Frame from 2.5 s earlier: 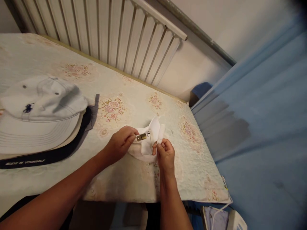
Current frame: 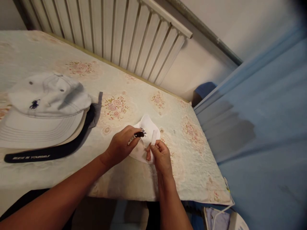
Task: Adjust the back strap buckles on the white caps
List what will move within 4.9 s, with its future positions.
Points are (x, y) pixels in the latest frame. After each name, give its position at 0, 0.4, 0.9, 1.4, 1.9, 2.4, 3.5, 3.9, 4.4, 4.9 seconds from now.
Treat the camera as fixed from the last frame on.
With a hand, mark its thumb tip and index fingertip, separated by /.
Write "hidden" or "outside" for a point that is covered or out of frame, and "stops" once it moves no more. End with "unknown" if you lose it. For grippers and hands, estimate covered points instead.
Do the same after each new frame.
white CK baseball cap: (145, 138) (145, 137) (146, 137) (146, 142) (145, 145) (146, 146) stops
left hand: (138, 137)/(142, 132) (140, 140)/(137, 135) (139, 141)/(141, 136) (136, 141)/(137, 137) (140, 141)/(140, 138) (144, 142)/(143, 139) (144, 149)/(146, 145) (145, 151)/(146, 147) stops
right hand: (151, 145)/(150, 148) (150, 145)/(149, 148) (150, 146)/(149, 146) (165, 145)/(164, 147) (159, 146)/(157, 151) (161, 144)/(159, 144) (158, 148)/(158, 153) stops

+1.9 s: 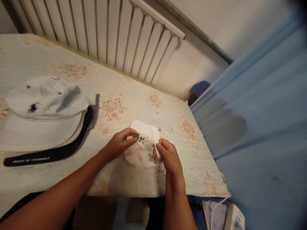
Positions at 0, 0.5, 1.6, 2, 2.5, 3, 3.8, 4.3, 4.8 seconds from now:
left hand: (138, 140)/(138, 137) (142, 140)/(142, 138) (143, 147)/(144, 144) (143, 149)/(145, 145) stops
right hand: (156, 144)/(155, 149) (159, 142)/(157, 142) (156, 146)/(156, 150) (156, 145)/(156, 151) (155, 146)/(155, 151) (154, 146)/(154, 150) (150, 146)/(149, 152) (150, 146)/(149, 150) (149, 149)/(147, 152)

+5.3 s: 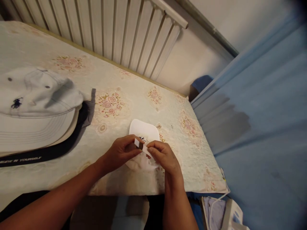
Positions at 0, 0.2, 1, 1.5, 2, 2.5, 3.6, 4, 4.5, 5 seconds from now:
left hand: (141, 150)/(142, 145) (142, 150)/(143, 146) (134, 143)/(134, 145) (134, 146)/(135, 143) (135, 152)/(132, 150) (134, 138)/(133, 153) (137, 149)/(131, 153) (138, 152)/(132, 156) (136, 154)/(131, 157) (136, 155)/(131, 158)
right hand: (147, 149)/(146, 153) (146, 149)/(147, 155) (156, 154)/(154, 153) (160, 149)/(160, 149) (159, 151)/(158, 151) (159, 151)/(158, 151) (153, 152)/(154, 145) (138, 155)/(138, 150) (140, 157)/(140, 154) (142, 158)/(143, 151)

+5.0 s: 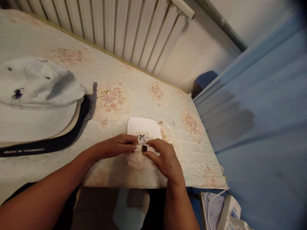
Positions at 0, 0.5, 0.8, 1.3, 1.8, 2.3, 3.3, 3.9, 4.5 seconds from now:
left hand: (138, 149)/(133, 152) (137, 148)/(131, 151) (138, 148)/(131, 151) (137, 151)/(131, 154) (138, 147)/(131, 152) (138, 146)/(130, 151) (139, 147)/(140, 145) (139, 156)/(133, 160) (134, 151)/(129, 156)
right hand: (144, 152)/(145, 146) (158, 149)/(156, 148) (158, 146)/(156, 147) (141, 149)/(140, 153) (142, 151)/(140, 151) (141, 150)/(141, 151) (143, 146)/(143, 150) (142, 152)/(144, 157) (153, 152)/(155, 155)

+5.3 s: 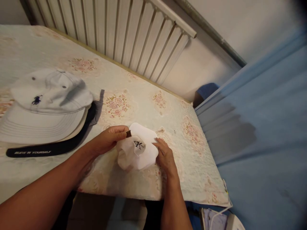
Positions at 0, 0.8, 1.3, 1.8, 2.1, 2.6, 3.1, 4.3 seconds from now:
white CK baseball cap: (138, 148) (136, 141) (140, 141) (139, 144) (141, 143) (136, 144) stops
left hand: (128, 134)/(125, 138) (117, 117)/(120, 116) (113, 118)/(125, 114) (117, 118)/(127, 116) (128, 127)/(137, 124) (126, 125)/(136, 126) (126, 126)/(135, 127) (126, 127)/(136, 130)
right hand: (158, 148)/(153, 144) (163, 148)/(164, 149) (161, 147)/(161, 147) (154, 147)/(156, 142) (153, 146)/(155, 143) (152, 146)/(152, 146) stops

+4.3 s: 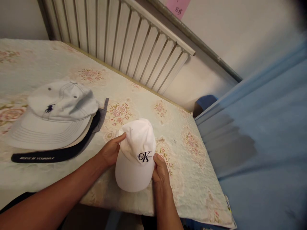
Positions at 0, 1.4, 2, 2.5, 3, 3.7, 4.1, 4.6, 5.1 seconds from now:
white CK baseball cap: (136, 153) (139, 151) (141, 160) (143, 166) (140, 155) (129, 141) (131, 140) (145, 136) (121, 140)
left hand: (128, 136)/(137, 139) (134, 141)/(142, 140) (133, 139)/(145, 144) (135, 142)/(146, 148) (130, 136)/(142, 141) (117, 126)/(132, 128) (120, 124)/(133, 126) (131, 136)/(137, 135) (131, 145)/(134, 143)
right hand: (154, 155)/(153, 157) (155, 154)/(155, 153) (162, 155)/(161, 149) (169, 156)/(162, 151) (163, 154)/(157, 150) (133, 176)/(144, 149) (137, 166)/(141, 150) (150, 158)/(144, 167) (137, 169)/(133, 169)

